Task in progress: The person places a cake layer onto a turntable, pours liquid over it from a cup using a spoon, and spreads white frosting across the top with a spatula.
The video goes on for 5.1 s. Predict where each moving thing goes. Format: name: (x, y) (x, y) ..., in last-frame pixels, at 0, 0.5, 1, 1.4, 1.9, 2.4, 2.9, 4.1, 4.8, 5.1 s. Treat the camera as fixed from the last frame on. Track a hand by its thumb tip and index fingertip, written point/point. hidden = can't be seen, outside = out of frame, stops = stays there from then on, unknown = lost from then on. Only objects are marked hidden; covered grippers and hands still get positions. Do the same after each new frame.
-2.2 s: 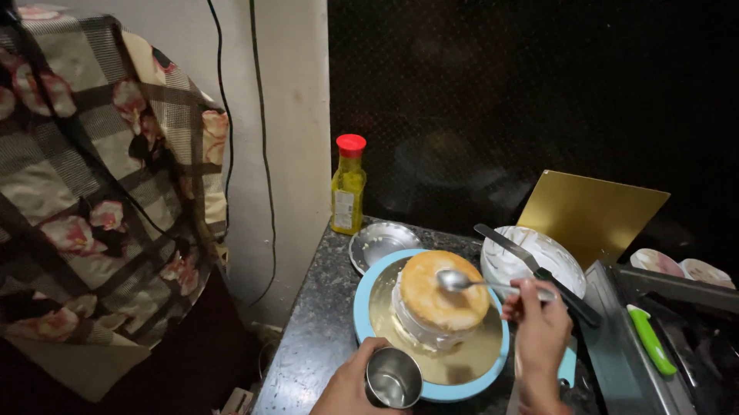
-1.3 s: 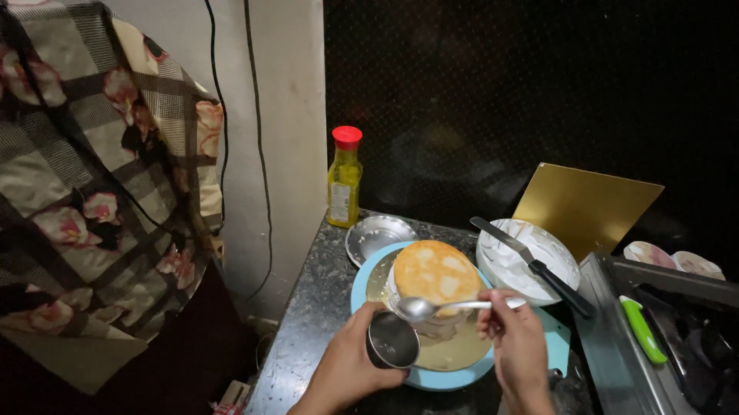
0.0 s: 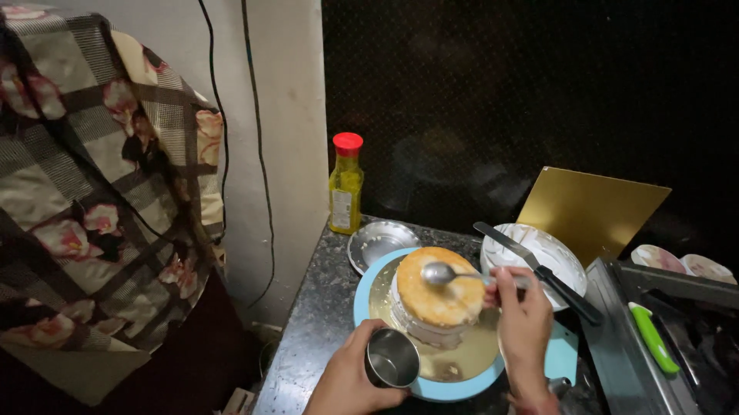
small steel cup: (391, 359) (392, 347) (393, 351) (386, 339) (385, 328) (402, 345) (399, 351) (396, 325) (395, 332) (396, 331)
metal spoon: (472, 277) (429, 335) (471, 280) (457, 269) (467, 258) (430, 335) (469, 293) (484, 280) (456, 313) (473, 286)
left hand: (403, 393)/(386, 329) (404, 376)/(385, 315) (403, 382)/(387, 321) (400, 373)/(382, 315) (400, 360)/(375, 301) (409, 380)/(390, 312) (412, 387)/(388, 314) (414, 355)/(385, 290) (413, 361)/(386, 292) (411, 364)/(382, 296)
right hand: (501, 272)/(492, 271) (454, 317)/(444, 323) (501, 271)/(491, 274) (485, 260)/(478, 262) (490, 252)/(486, 255) (446, 319)/(438, 330) (510, 284)/(495, 286) (524, 273)/(513, 275) (499, 299)/(484, 304) (505, 279)/(495, 280)

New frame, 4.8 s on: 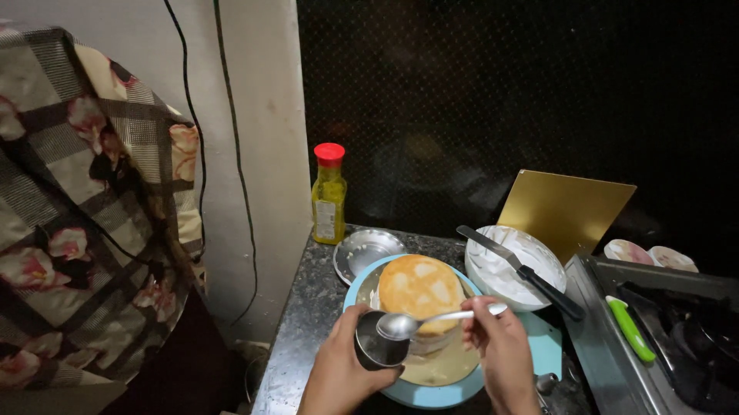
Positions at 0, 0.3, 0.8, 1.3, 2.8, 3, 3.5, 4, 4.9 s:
small steel cup: (380, 342) (380, 341) (378, 338) (380, 340) (362, 331) (365, 335) (377, 344) (378, 335) (365, 331)
metal spoon: (439, 318) (455, 290) (442, 273) (452, 278) (440, 278) (437, 288) (423, 319) (440, 305) (443, 285)
left hand: (399, 370)/(369, 303) (397, 374)/(365, 306) (396, 368)/(365, 303) (398, 371)/(367, 306) (384, 354)/(350, 301) (385, 362)/(354, 304) (394, 372)/(366, 311) (396, 365)/(363, 301) (384, 354)/(350, 300)
right hand: (480, 302)/(466, 308) (485, 282)/(475, 283) (469, 266)/(461, 270) (482, 272)/(473, 275) (468, 271)/(460, 274) (464, 273)/(455, 277) (456, 298)/(446, 304) (478, 289)/(466, 295) (472, 276)/(462, 280)

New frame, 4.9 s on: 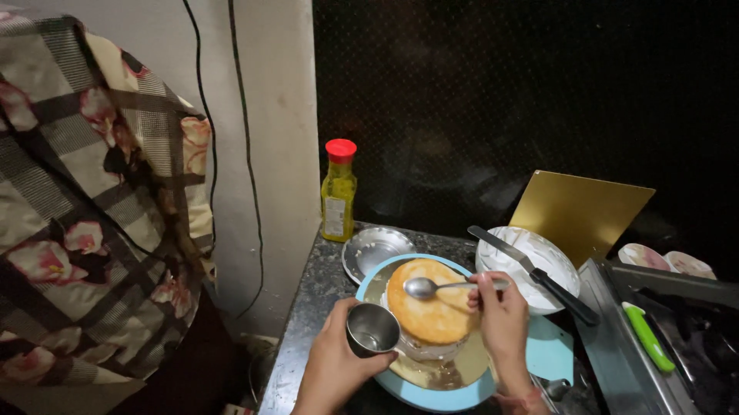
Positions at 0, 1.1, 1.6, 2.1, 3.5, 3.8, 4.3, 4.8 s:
small steel cup: (373, 330) (396, 348) (396, 352) (394, 359) (373, 322) (380, 327) (383, 334) (390, 342)
metal spoon: (453, 285) (451, 309) (462, 282) (440, 269) (472, 283) (460, 285) (469, 287) (431, 331)
left hand: (392, 353)/(358, 298) (414, 379)/(382, 307) (413, 384)/(384, 316) (410, 388)/(381, 324) (395, 348)/(360, 294) (400, 353)/(364, 294) (405, 360)/(367, 301) (407, 371)/(378, 305)
right hand: (483, 276)/(473, 280) (489, 294)/(477, 300) (491, 272)/(483, 275) (465, 259)/(459, 263) (500, 275)/(490, 279) (491, 275)/(479, 279) (502, 280)/(491, 282) (460, 314)/(449, 322)

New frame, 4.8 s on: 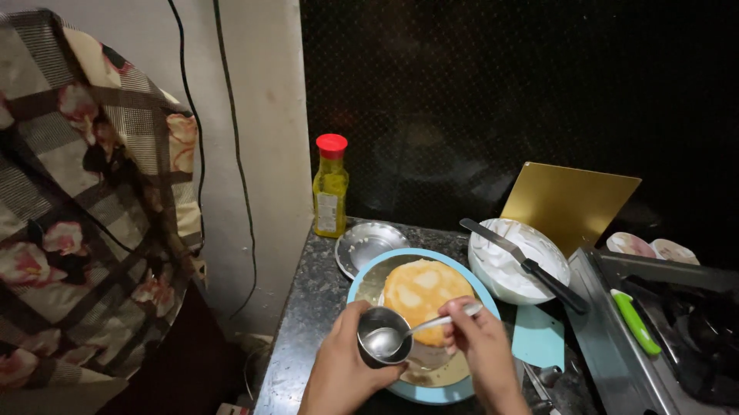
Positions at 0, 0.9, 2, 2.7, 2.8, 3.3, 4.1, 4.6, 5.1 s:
metal spoon: (425, 325) (442, 291) (429, 316) (446, 285) (442, 275) (427, 322) (464, 287) (464, 272) (430, 333)
right hand: (453, 307)/(442, 315) (472, 278)/(462, 283) (465, 297)/(455, 305) (478, 274)/(469, 278) (468, 265)/(461, 269) (454, 300)/(446, 307) (494, 280)/(485, 282) (489, 269)/(485, 270) (443, 317)/(436, 323)

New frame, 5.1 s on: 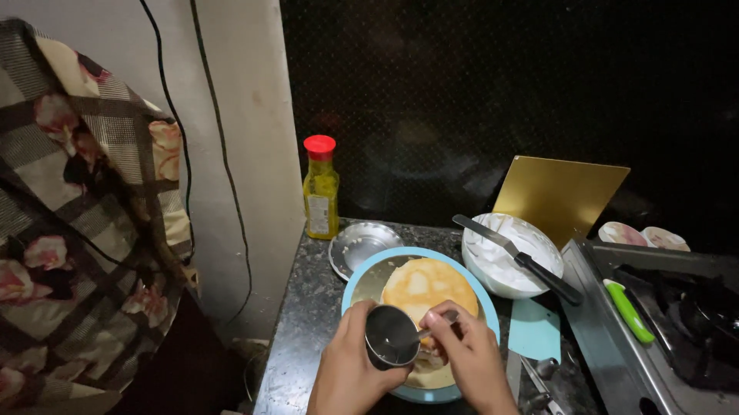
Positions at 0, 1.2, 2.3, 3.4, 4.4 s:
metal spoon: (424, 333) (453, 281) (471, 292) (468, 279) (484, 288)
right hand: (436, 317)/(430, 323) (485, 270)/(476, 273) (507, 283)/(495, 286) (504, 274)/(493, 276) (520, 281)/(508, 284)

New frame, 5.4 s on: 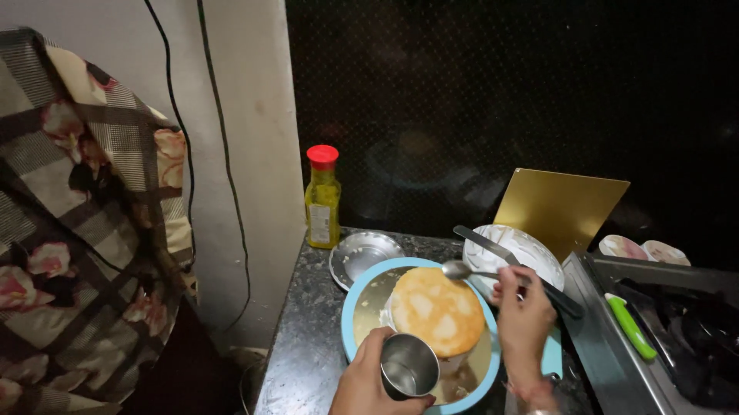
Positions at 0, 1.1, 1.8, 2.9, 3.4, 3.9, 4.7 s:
small steel cup: (409, 367) (389, 349) (373, 340) (387, 342) (385, 345) (395, 355) (404, 346)
metal spoon: (485, 274) (476, 293) (487, 278) (476, 302) (476, 283) (475, 269) (440, 343)
left hand: (428, 400)/(391, 327) (410, 379)/(372, 313) (397, 365)/(357, 305) (408, 373)/(368, 304) (408, 374)/(368, 309) (416, 384)/(379, 317) (420, 379)/(388, 305)
right hand: (504, 270)/(502, 271) (508, 288)/(498, 289) (513, 276)/(509, 276) (516, 297)/(504, 298) (505, 280)/(497, 281) (499, 266)/(494, 268) (455, 326)/(443, 334)

